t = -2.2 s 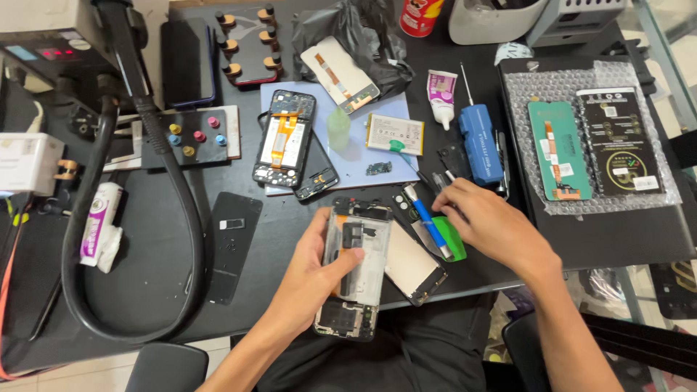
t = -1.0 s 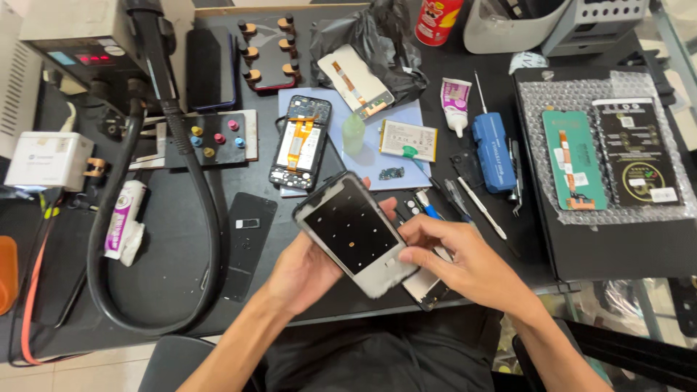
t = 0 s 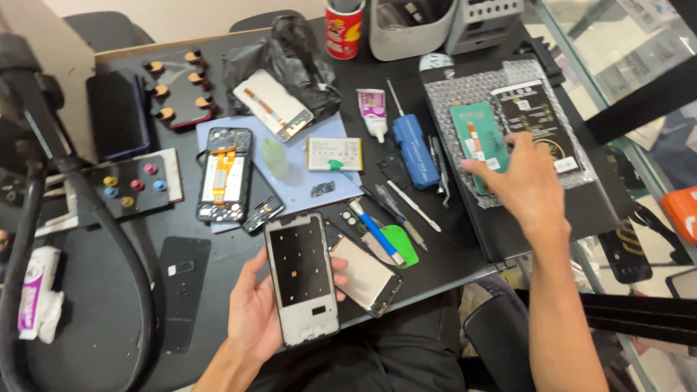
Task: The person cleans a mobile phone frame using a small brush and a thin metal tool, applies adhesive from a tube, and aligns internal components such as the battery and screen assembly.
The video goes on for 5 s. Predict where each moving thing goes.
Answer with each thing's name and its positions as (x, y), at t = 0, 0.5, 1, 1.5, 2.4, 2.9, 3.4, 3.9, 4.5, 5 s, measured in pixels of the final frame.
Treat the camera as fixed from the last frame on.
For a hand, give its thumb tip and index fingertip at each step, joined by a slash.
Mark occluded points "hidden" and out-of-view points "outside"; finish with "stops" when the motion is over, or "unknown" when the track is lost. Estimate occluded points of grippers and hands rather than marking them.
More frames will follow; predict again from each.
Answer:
phone frame with black and silver plate: (302, 278) (336, 257) (302, 238) (251, 234) (226, 223) (275, 239) (283, 248) (281, 250) (276, 252) (289, 260)
replacement screen with teal back and black printed front: (480, 146) (490, 144) (470, 120) (390, 147) (303, 237) (289, 236) (277, 249) (272, 250) (265, 250) (275, 260)
left hand: (264, 248)/(329, 249) (302, 223)/(363, 230) (252, 211)/(322, 198) (205, 233)/(258, 191) (195, 229)/(228, 179) (274, 252)/(272, 202) (289, 265)/(289, 221) (287, 264)/(289, 213) (237, 224)/(278, 210) (234, 233)/(300, 214)
right hand: (466, 167)/(512, 140) (468, 167)/(513, 147) (493, 128)/(467, 118) (425, 162)/(399, 134) (337, 284)/(340, 196) (321, 286)/(318, 219) (311, 296)/(301, 236) (311, 299)/(294, 242) (318, 317)/(295, 250) (346, 277)/(322, 261)

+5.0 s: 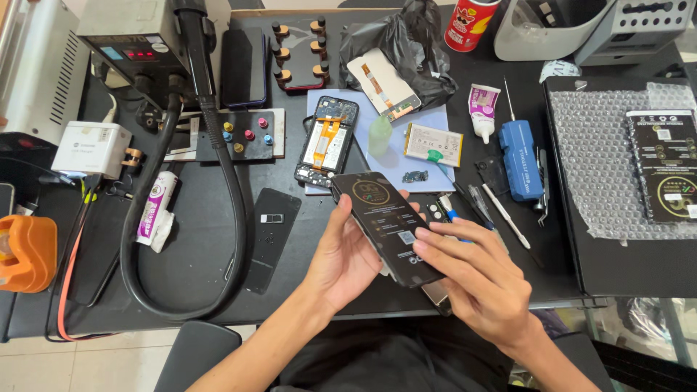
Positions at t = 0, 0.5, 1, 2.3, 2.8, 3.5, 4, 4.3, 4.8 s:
phone frame with black and silver plate: (384, 233) (388, 222) (407, 239) (416, 251) (410, 259) (408, 255) (392, 258) (397, 289) (406, 304)
replacement screen with teal back and black printed front: (389, 228) (393, 214) (410, 236) (417, 248) (410, 255) (408, 250) (393, 256) (397, 287) (406, 300)
left hand: (341, 194)/(399, 194) (350, 203)/(384, 186) (355, 200)/(417, 208) (367, 207)/(429, 216) (399, 244)/(414, 244) (400, 239)/(426, 229) (402, 243)/(417, 232) (404, 271)/(428, 257) (412, 284)/(438, 270)
right hand: (436, 265)/(423, 242) (469, 232)/(446, 215) (442, 279)/(471, 261) (440, 284)/(435, 278) (418, 299)/(451, 268) (418, 295)/(432, 276) (400, 322)/(386, 327) (449, 301)/(486, 260) (461, 274)/(459, 271)

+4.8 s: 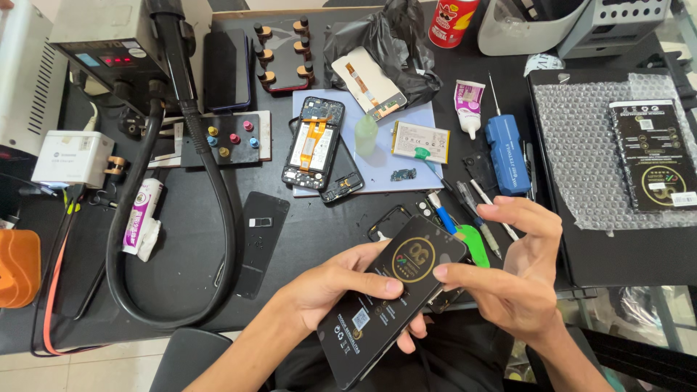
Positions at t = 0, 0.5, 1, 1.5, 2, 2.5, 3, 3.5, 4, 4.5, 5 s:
phone frame with black and silver plate: (392, 305) (366, 236) (379, 238) (371, 232) (356, 222) (346, 211) (353, 227) (368, 249) (397, 337) (396, 352) (404, 347)
replacement screen with teal back and black printed front: (392, 302) (366, 237) (390, 231) (394, 237) (401, 229) (443, 207) (579, 176) (586, 179) (540, 179) stops
left hand: (397, 285)/(424, 269) (366, 210)/(383, 195) (391, 230)/(376, 177) (384, 230)/(366, 173) (362, 206)/(351, 158) (317, 179)/(349, 168) (325, 194)/(378, 195) (340, 209)/(400, 213) (392, 280)/(439, 313) (392, 268)/(434, 300) (396, 263)/(436, 294)
right hand: (447, 272)/(443, 270) (408, 245)/(412, 216) (382, 263)/(391, 209) (393, 247)/(405, 205) (402, 233)/(408, 191) (450, 204)/(446, 169) (589, 162)/(581, 147) (597, 161)/(619, 146) (493, 331)/(459, 231) (495, 386)/(452, 279) (496, 373)/(463, 271)

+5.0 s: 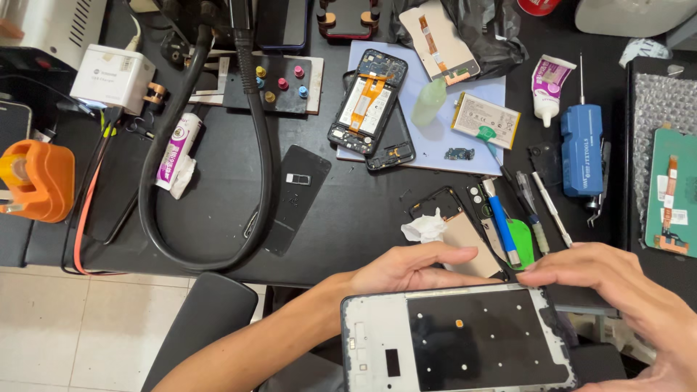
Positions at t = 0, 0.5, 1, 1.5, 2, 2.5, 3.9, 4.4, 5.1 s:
phone frame with black and silver plate: (455, 340) (457, 298) (436, 250) (441, 253) (446, 259) (447, 261) (447, 271) stops
small blue-handled brush: (501, 221) (501, 221) (502, 229) (670, 209) (482, 317) (469, 335) (471, 301) (617, 352) (662, 327)
left hand: (461, 250)/(498, 291) (459, 229)/(508, 286) (420, 190)/(491, 218) (424, 191)/(492, 215) (426, 206)/(466, 207) (429, 210)/(468, 209) (441, 212)/(479, 233) (439, 202)/(491, 245) (445, 206)/(494, 254)
right hand: (562, 391)/(542, 275) (574, 315)/(572, 225) (497, 237)/(514, 216) (641, 218)/(660, 209) (451, 308)/(463, 294) (434, 329)/(443, 311) (444, 317)/(427, 270) (543, 311)/(563, 297) (582, 267)/(593, 256)

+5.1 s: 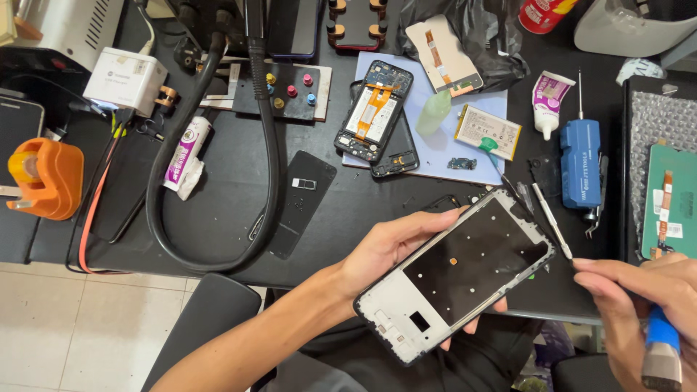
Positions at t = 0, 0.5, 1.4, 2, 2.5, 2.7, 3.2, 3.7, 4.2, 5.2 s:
phone frame with black and silver plate: (454, 277) (452, 275) (447, 254) (437, 228) (419, 229) (425, 225) (413, 228) (406, 234) (434, 259) (454, 280)
small blue-handled brush: (660, 335) (655, 303) (500, 320) (584, 325) (630, 288) (586, 313) (614, 321) (611, 332) (647, 344) (661, 316)
left hand: (448, 213)/(496, 259) (446, 205)/(494, 247) (430, 202)/(479, 204) (408, 189)/(461, 194) (374, 172)/(464, 198) (378, 179)/(462, 191) (366, 188)/(416, 169) (353, 186)/(425, 194) (390, 214)/(461, 219) (418, 224)/(489, 240)
right hand: (581, 275)/(592, 264) (616, 285)/(600, 272) (452, 311)/(466, 305) (576, 332)/(565, 322) (652, 302)/(645, 292) (576, 319)/(593, 306) (571, 311)/(589, 300) (572, 329)/(601, 310) (627, 337)/(637, 321) (636, 303)/(657, 297)

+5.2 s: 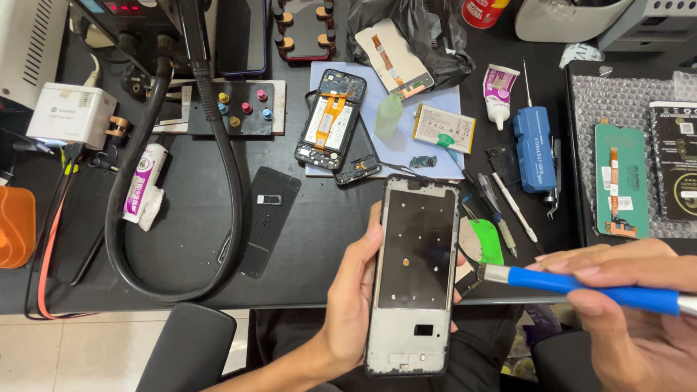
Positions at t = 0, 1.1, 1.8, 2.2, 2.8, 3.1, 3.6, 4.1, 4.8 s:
phone frame with black and silver plate: (413, 278) (383, 238) (397, 260) (406, 279) (370, 296) (348, 299) (342, 289) stops
small blue-handled brush: (599, 290) (521, 208) hidden hidden (506, 190) stops
thin silver metal blade tool: (514, 207) (514, 207) (516, 194) (507, 192) (547, 158) (514, 186) (412, 291) (396, 285) (385, 283)
left hand: (373, 227)/(443, 234) (348, 188)/(395, 188) (354, 200)/(427, 213) (362, 212)/(441, 228) (358, 252)/(383, 239) (321, 250)/(357, 258) (320, 249)/(345, 255) (326, 253)/(350, 258) (325, 252)/(351, 260)
right hand: (576, 281)/(594, 272) (508, 214)/(528, 188) (514, 202)/(520, 194) (507, 196)/(517, 196) (539, 161)/(553, 161) (543, 187)/(549, 191) (394, 277)/(396, 264) (381, 269)/(385, 261) (374, 267)/(377, 259)

